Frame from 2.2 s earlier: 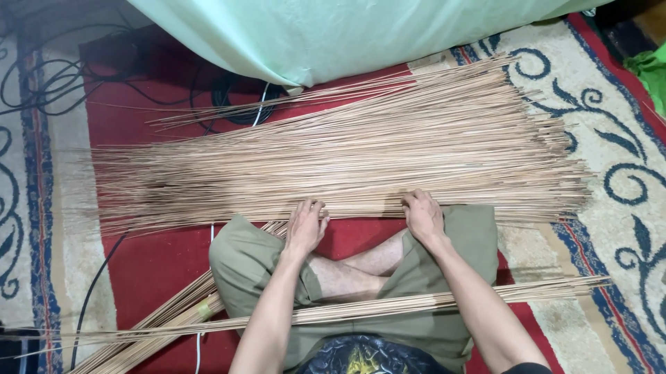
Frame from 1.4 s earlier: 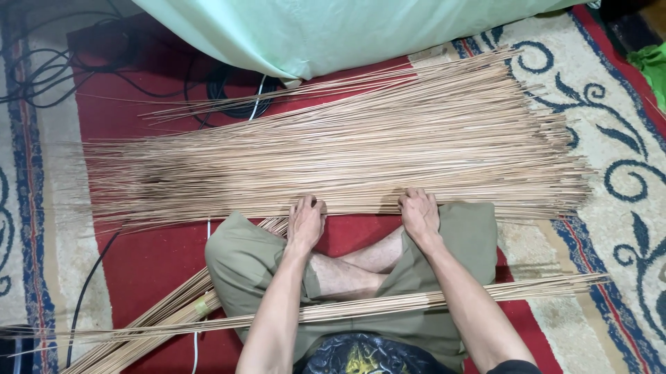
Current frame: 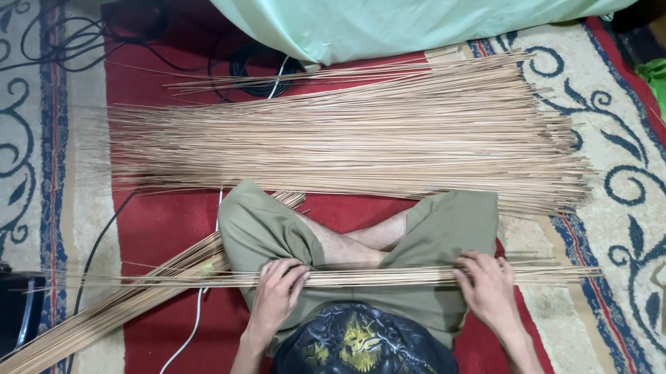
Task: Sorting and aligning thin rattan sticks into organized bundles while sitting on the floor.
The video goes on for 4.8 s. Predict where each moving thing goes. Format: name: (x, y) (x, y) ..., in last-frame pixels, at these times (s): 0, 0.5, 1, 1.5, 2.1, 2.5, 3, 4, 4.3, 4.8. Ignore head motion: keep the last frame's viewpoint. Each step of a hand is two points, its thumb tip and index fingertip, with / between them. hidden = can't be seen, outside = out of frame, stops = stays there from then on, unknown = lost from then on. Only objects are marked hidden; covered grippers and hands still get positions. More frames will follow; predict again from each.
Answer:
single thin rattan stick: hidden hidden hidden hidden hidden (364, 181) (358, 247) hidden hidden hidden
left hand: (308, 277)/(307, 270) (313, 281)/(312, 269) (325, 294)/(310, 265) (328, 217)/(326, 198) (326, 206)/(327, 192) (329, 186)/(327, 184) (315, 250)/(316, 246) (314, 276)/(308, 270) (313, 244)/(307, 237) (331, 211)/(330, 189)
right hand: (455, 273)/(457, 262) (389, 283)/(385, 269) (372, 290)/(380, 261) (409, 204)/(409, 198) (408, 202)/(409, 201) (421, 193)/(419, 191) (452, 253)/(451, 249) (423, 299)/(438, 275) (422, 249)/(427, 241) (404, 212)/(407, 193)

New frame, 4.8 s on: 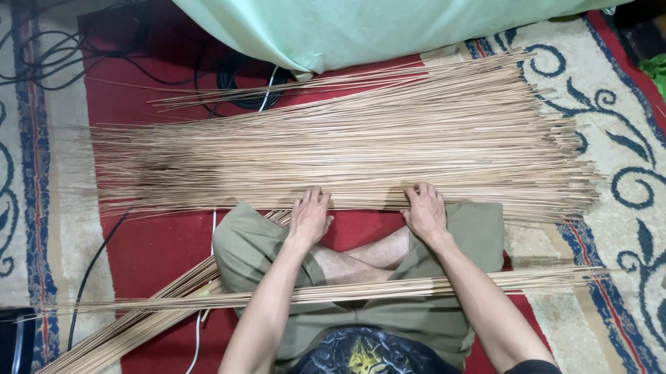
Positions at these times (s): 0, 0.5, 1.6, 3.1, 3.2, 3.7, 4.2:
left hand: (330, 218)/(327, 195) (327, 215)/(326, 197) (327, 198)/(323, 198) (322, 300)/(317, 292) (321, 300)/(317, 293) (324, 303)/(318, 294) (325, 290)/(316, 278)
right hand: (405, 213)/(407, 194) (407, 201)/(407, 200) (419, 195)/(417, 194) (442, 290)/(444, 282) (442, 290)/(445, 281) (443, 294)/(445, 286) (436, 274)/(437, 268)

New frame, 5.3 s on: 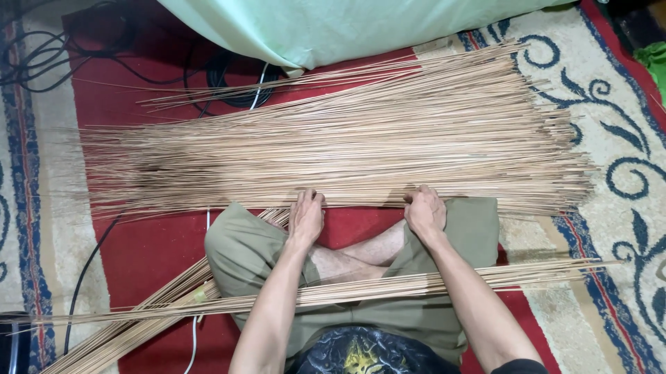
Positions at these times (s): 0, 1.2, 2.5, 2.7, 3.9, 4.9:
left hand: (321, 213)/(321, 203) (311, 243)/(314, 233) (300, 308)/(300, 300) (299, 309)/(299, 300) (324, 211)/(324, 206) (318, 255)/(319, 247)
right hand: (408, 206)/(405, 201) (440, 224)/(441, 221) (437, 293)/(437, 285) (437, 293)/(438, 284) (404, 206)/(403, 204) (444, 253)/(442, 249)

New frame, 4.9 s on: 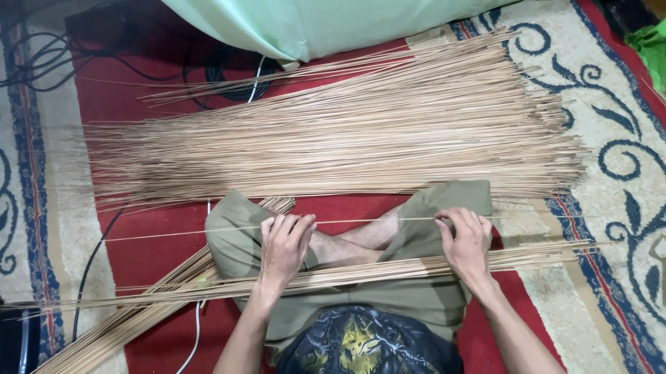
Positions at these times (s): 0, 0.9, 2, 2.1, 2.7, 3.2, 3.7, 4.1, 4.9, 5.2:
single thin rattan stick: hidden hidden hidden hidden (361, 193) (361, 266) hidden hidden hidden hidden
left hand: (315, 225)/(315, 218) (317, 274)/(313, 268) (322, 198)/(320, 191) (322, 198)/(320, 192) (319, 196)/(319, 192) (316, 276)/(308, 269) (311, 280)/(307, 276) (316, 245)/(308, 237) (321, 201)/(321, 193) (321, 201)/(321, 194)
right hand: (436, 222)/(434, 218) (436, 267)/(434, 260) (398, 190)/(398, 188) (397, 189)/(397, 188) (423, 193)/(420, 190) (444, 263)/(443, 255) (438, 270)/(439, 263) (417, 235)/(417, 231) (400, 195)/(401, 195) (400, 190)/(398, 192)

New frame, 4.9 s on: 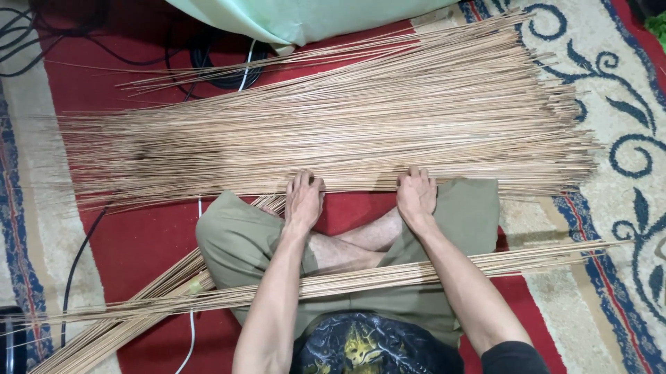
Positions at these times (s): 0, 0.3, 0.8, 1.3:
single thin rattan stick: hidden hidden (359, 175) (364, 256)
left hand: (321, 195)/(321, 185) (320, 195)/(321, 187) (316, 181)/(317, 179) (304, 277)/(308, 261)
right hand: (402, 188)/(403, 188) (402, 183)/(401, 184) (403, 176)/(405, 174) (477, 245)/(474, 239)

